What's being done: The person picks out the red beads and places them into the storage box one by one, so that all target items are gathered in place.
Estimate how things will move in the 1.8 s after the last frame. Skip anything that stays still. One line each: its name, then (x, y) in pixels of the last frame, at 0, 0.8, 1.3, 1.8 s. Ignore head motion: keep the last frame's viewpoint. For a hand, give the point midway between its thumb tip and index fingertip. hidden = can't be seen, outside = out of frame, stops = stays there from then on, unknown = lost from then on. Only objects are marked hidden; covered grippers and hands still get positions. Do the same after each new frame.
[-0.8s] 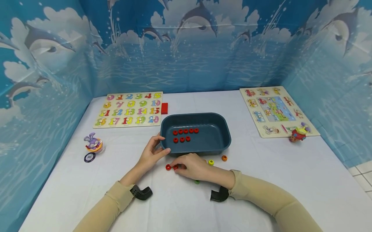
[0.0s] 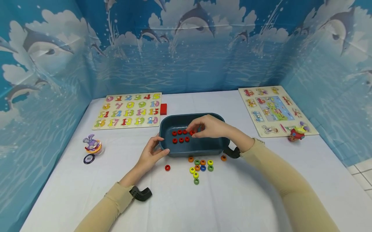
right hand: (195, 135) (196, 135) (179, 158) (171, 168)

